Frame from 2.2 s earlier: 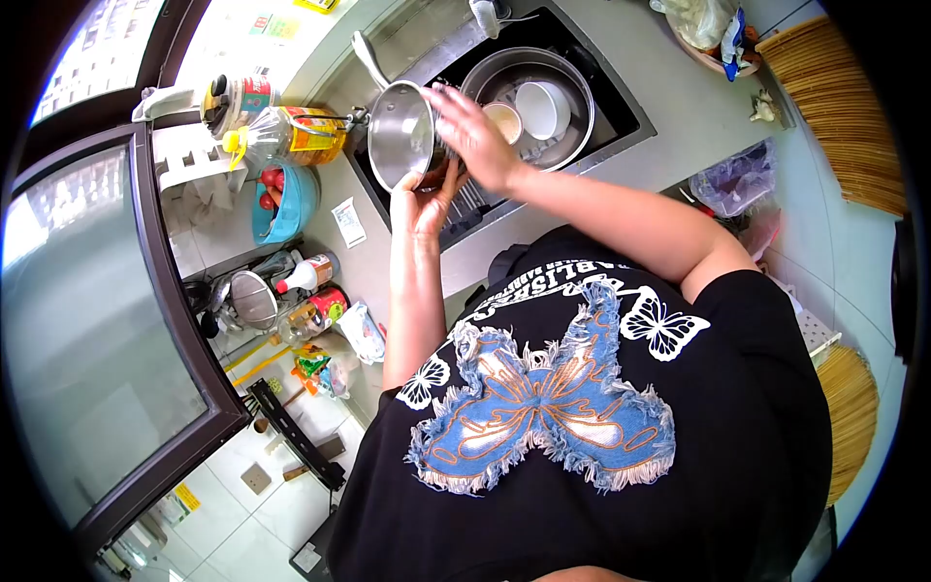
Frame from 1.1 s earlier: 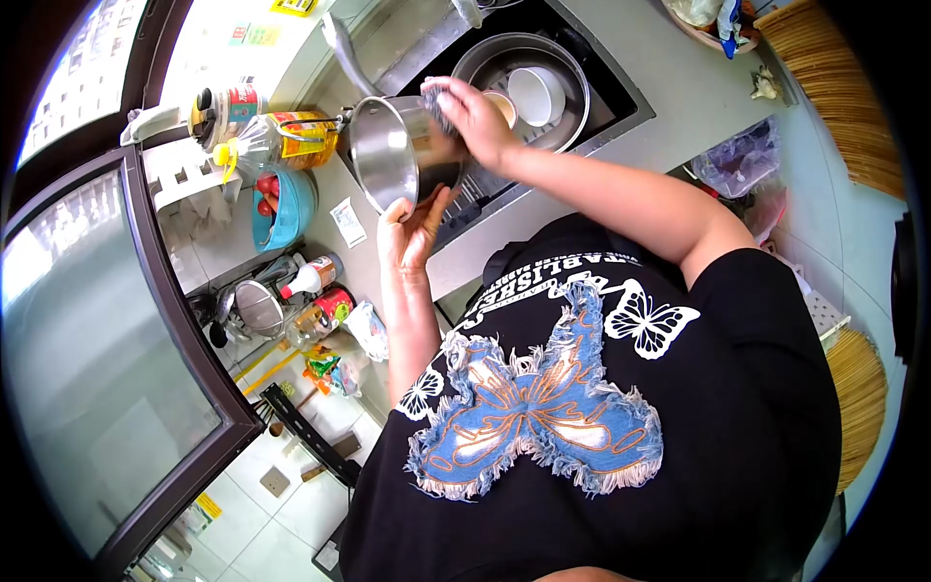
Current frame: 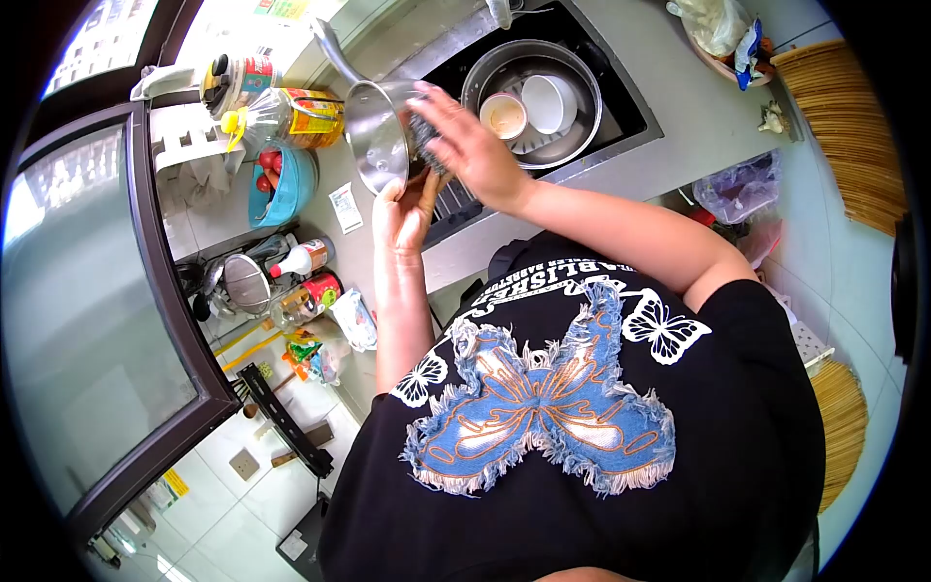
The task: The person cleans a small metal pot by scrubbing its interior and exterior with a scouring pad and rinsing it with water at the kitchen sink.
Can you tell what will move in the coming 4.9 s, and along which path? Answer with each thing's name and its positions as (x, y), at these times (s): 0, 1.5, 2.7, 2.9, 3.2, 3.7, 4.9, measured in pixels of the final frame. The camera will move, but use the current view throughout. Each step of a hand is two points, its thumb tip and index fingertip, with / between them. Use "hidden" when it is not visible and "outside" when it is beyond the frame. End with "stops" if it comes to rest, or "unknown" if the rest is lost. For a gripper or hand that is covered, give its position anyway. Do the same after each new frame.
small steel saucepan with long handle: (387, 137) (408, 146) (469, 156) (453, 150) (456, 166) (424, 195) (413, 125)
steel wool scouring pad: (425, 141) (436, 100) (554, 135) (526, 102) (471, 168) hidden (432, 134)
left hand: (402, 180)/(424, 160) (415, 201)/(440, 184) (453, 205)/(454, 170) (436, 193)/(417, 153) (444, 206)/(434, 167) (419, 237)/(413, 202) (412, 192)/(435, 189)
right hand: (432, 138)/(417, 101) (435, 104)/(432, 76) (532, 115)/(522, 116) (517, 89)/(510, 82) (483, 175)/(460, 164) (462, 194)/(459, 190) (478, 143)/(490, 136)

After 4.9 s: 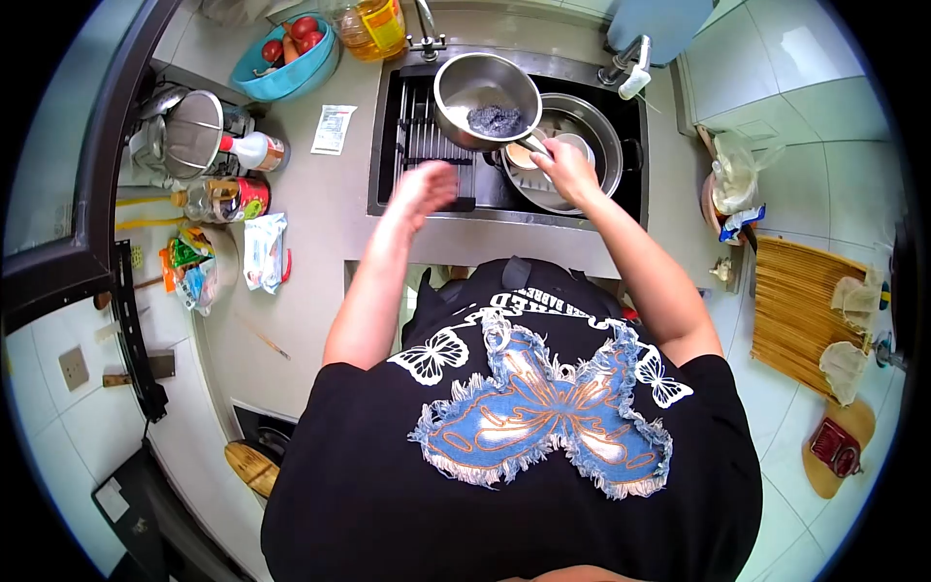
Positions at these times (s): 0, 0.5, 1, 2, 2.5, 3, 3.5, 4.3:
small steel saucepan with long handle: (486, 102) (473, 112) (528, 149) (528, 164) (509, 136) (508, 103) (479, 84) (526, 138)
steel wool scouring pad: (496, 121) (481, 122) hidden hidden (567, 169) (591, 180) (590, 181) (614, 193)
left hand: (441, 156)/(451, 167) (480, 149)/(486, 164) (508, 205)/(497, 224) (512, 210)/(496, 228) (498, 185)/(479, 193) (488, 165)/(469, 160) (462, 156)/(445, 156) (511, 194)/(497, 201)
right hand: (531, 156)/(539, 157) (524, 143)/(518, 138) (478, 158)/(488, 145) (526, 159)/(530, 157) (568, 160)/(565, 173) (594, 169)/(587, 183) (592, 170)/(586, 184) (609, 197)/(615, 202)

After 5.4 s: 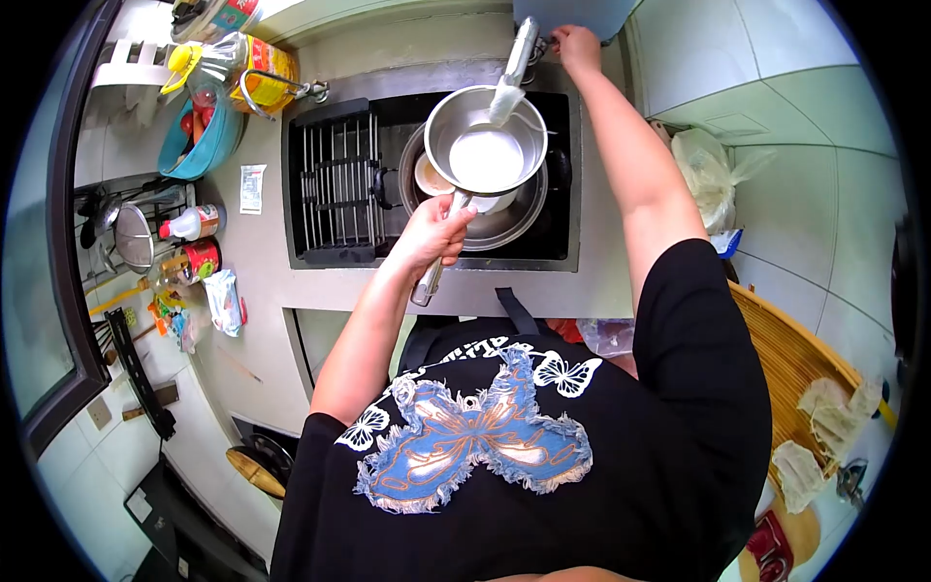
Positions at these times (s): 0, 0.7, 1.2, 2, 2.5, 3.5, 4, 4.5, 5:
small steel saucepan with long handle: (484, 140) (477, 163) (471, 158) (520, 162) (496, 167) (516, 150) (523, 152) (494, 166) (439, 189)
chrome faucet handle: (547, 45) (542, 61) (537, 77) stops
left hand: (476, 208)/(465, 218) (476, 218)/(463, 226) (477, 217)/(467, 222) (500, 113)/(509, 125) (461, 141)/(464, 149) (408, 211)/(414, 208) (414, 216)/(420, 215) (416, 219)/(423, 219) (410, 188)/(435, 186)
right hand: (548, 30)/(552, 30) (486, 109)/(495, 120) (495, 162)/(498, 148) (514, 223)/(516, 222) (505, 222)/(521, 227) (534, 203)/(536, 194) (557, 203)/(565, 182) (556, 168)/(542, 152) (494, 157)/(471, 153)

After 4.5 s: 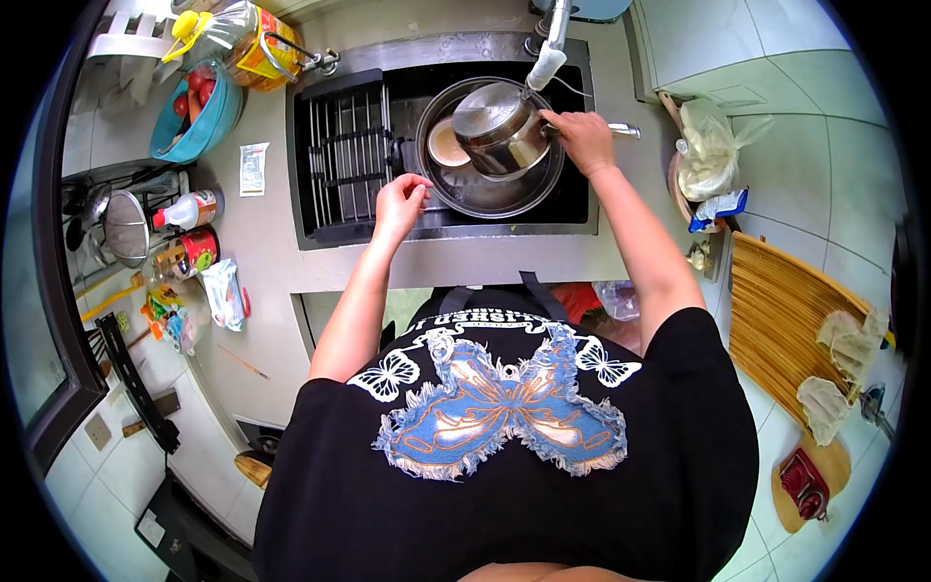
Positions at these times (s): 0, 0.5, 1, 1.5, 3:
small steel saucepan with long handle: (500, 129) (446, 155) (414, 182) (458, 90) (496, 123)
left hand: (423, 187)/(431, 186) (414, 157)/(439, 154) (382, 188)/(403, 180) (384, 127)/(383, 131) (480, 187)/(478, 196)
right hand: (562, 129)/(548, 114) (502, 118)/(480, 114) (475, 138)/(487, 131) (515, 110)/(533, 105) (557, 10)/(564, 1)

